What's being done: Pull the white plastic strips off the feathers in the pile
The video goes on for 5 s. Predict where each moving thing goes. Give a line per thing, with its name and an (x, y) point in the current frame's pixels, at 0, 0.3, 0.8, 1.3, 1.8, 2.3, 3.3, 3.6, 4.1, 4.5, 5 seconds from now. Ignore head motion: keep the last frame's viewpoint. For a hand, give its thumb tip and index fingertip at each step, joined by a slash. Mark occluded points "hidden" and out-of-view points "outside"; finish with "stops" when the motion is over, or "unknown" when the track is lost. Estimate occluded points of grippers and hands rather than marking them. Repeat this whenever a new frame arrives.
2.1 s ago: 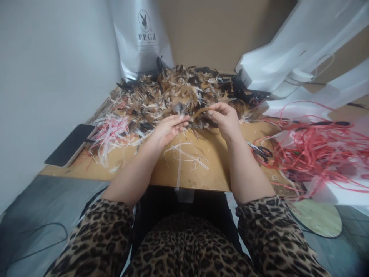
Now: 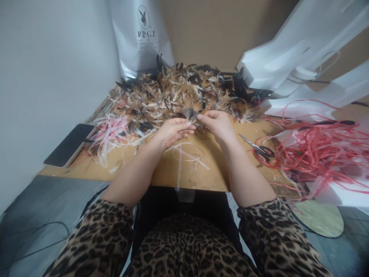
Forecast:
bunch of brown feathers: (189, 109) (190, 111) (186, 107) (188, 109) (188, 109) (188, 107) (186, 106) (178, 105) (181, 105) stops
brown feather: hidden hidden hidden hidden hidden hidden hidden hidden (203, 120) (195, 113) (193, 115)
left hand: (192, 124)/(192, 125) (194, 126)/(194, 127) (190, 121)/(191, 121) (193, 125)/(194, 125) (193, 125)/(194, 125) (191, 124)/(193, 123) (190, 120)/(191, 122) (184, 116)/(185, 116) (187, 117)/(187, 118) (190, 121)/(191, 121) (187, 120)/(188, 119)
right hand: (196, 115)/(202, 123) (195, 117)/(202, 124) (195, 113)/(199, 121) (193, 112)/(198, 121) (193, 113)/(196, 120) (192, 116)/(195, 118) (200, 110)/(200, 114) (208, 113)/(208, 115) (203, 123)/(203, 126) (198, 112)/(203, 117) (195, 116)/(199, 119)

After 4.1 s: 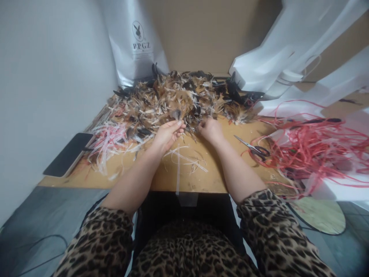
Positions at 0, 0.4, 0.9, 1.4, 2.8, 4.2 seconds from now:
bunch of brown feathers: (176, 111) (180, 113) (178, 112) (178, 113) (182, 112) (183, 116)
brown feather: (199, 124) (190, 118) (188, 120) (189, 120) (193, 117) (191, 116)
right hand: (200, 126)/(200, 129) (192, 117)/(198, 121) (190, 121)/(194, 124) (193, 126)/(193, 128) (190, 120)/(197, 123) (189, 123)/(193, 124)

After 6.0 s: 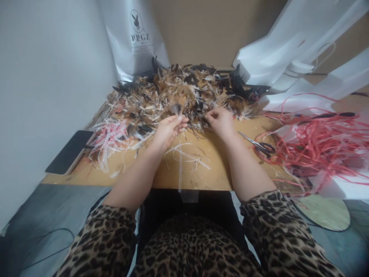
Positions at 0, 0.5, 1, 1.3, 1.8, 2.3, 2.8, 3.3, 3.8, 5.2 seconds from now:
bunch of brown feathers: (176, 105) (177, 106) (175, 104) (178, 102) (170, 101) (172, 103) (161, 97) (166, 100) (170, 102) (183, 111)
dark feather: hidden hidden (201, 108) (195, 119) (193, 115) (203, 113) (211, 111) hidden hidden hidden
brown feather: hidden hidden hidden hidden hidden hidden hidden hidden (200, 124) (190, 115)
left hand: (183, 116)/(184, 118) (184, 117)/(185, 119) (183, 116)/(184, 117) (186, 115)/(186, 116) (178, 112)/(179, 112) (180, 115)/(182, 113) (172, 107)/(173, 108) (176, 110)/(177, 111) (180, 112)/(179, 114) (187, 125)/(189, 123)
right hand: (208, 116)/(207, 117) (207, 118)/(207, 118) (205, 118)/(204, 117) (203, 125)/(199, 124) (198, 115)/(200, 112) (190, 114)/(192, 120) (205, 119)/(211, 123) (200, 130)/(200, 133) (201, 131)/(200, 132) (192, 117)/(194, 117)

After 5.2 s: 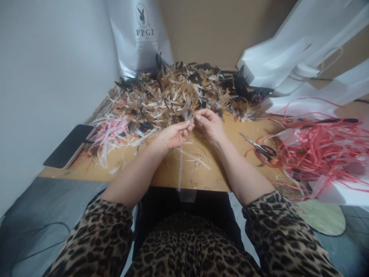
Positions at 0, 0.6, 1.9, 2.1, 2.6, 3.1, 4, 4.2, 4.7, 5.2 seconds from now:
bunch of brown feathers: (186, 109) (184, 105) (189, 106) (189, 107) (178, 103) (178, 103) (186, 110) (184, 107) (184, 107) (188, 108)
brown feather: hidden hidden hidden hidden hidden (211, 114) (196, 115) (194, 114) (195, 111) hidden
left hand: (189, 124)/(192, 121) (190, 117)/(190, 120) (194, 121)/(193, 124) (194, 122)/(193, 125) (185, 114)/(186, 116) (185, 114)/(186, 115) (191, 124)/(195, 120) (189, 121)/(193, 118) (191, 119)/(193, 120) (193, 122)/(194, 124)
right hand: (196, 116)/(197, 116) (191, 118)/(194, 118) (192, 117)/(196, 118) (191, 118)/(196, 119) (204, 123)/(204, 126) (202, 126)/(201, 127) (196, 114)/(198, 115) (197, 112)/(197, 115) (195, 114)/(197, 117) (194, 115)/(196, 119)

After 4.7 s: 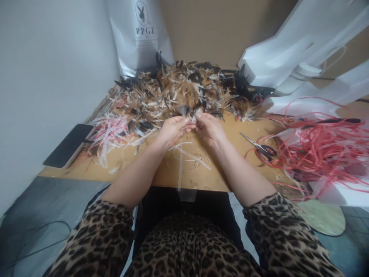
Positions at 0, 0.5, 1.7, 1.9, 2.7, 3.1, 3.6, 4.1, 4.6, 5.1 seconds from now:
bunch of brown feathers: (184, 106) (188, 108) (165, 98) (166, 98) (187, 110) (185, 107) (185, 107) (188, 107) (172, 97) (166, 93)
brown feather: hidden hidden (190, 119) (198, 110) (200, 114) (195, 112) (195, 111) hidden hidden hidden
left hand: (191, 119)/(193, 120) (194, 121)/(194, 124) (176, 106)/(176, 108) (177, 106)/(176, 108) (194, 124)/(195, 124) (191, 120)/(192, 121) (192, 120)/(192, 121) (193, 120)/(193, 123) (181, 108)/(180, 110) (172, 103)/(172, 104)
right hand: (195, 113)/(198, 117) (194, 115)/(197, 118) (190, 119)/(188, 120) (199, 112)/(200, 113) (206, 105)/(208, 110) (199, 107)/(200, 112) (196, 113)/(199, 115) (193, 115)/(196, 117) (193, 115)/(194, 116) (181, 132)/(182, 129)

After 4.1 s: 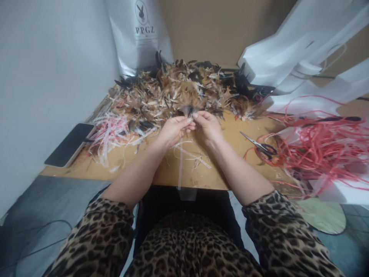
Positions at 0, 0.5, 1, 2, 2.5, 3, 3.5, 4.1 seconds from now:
bunch of brown feathers: (187, 106) (172, 95) (165, 92) (181, 104) (180, 102) (183, 105) (187, 106) (170, 98)
brown feather: hidden hidden (180, 127) (195, 111) (191, 105) (194, 108) hidden hidden
left hand: (193, 119)/(193, 122) (181, 107)/(179, 109) (172, 102)/(172, 103) (188, 118)/(190, 118) (189, 113)/(188, 116) (190, 119)/(191, 120) (192, 120)/(192, 122) (178, 108)/(179, 109)
right hand: (192, 114)/(196, 116) (193, 114)/(194, 115) (181, 131)/(182, 128) (202, 115)/(206, 116) (192, 112)/(193, 116) (193, 112)/(197, 116) (191, 113)/(196, 116) (189, 124)/(185, 123)

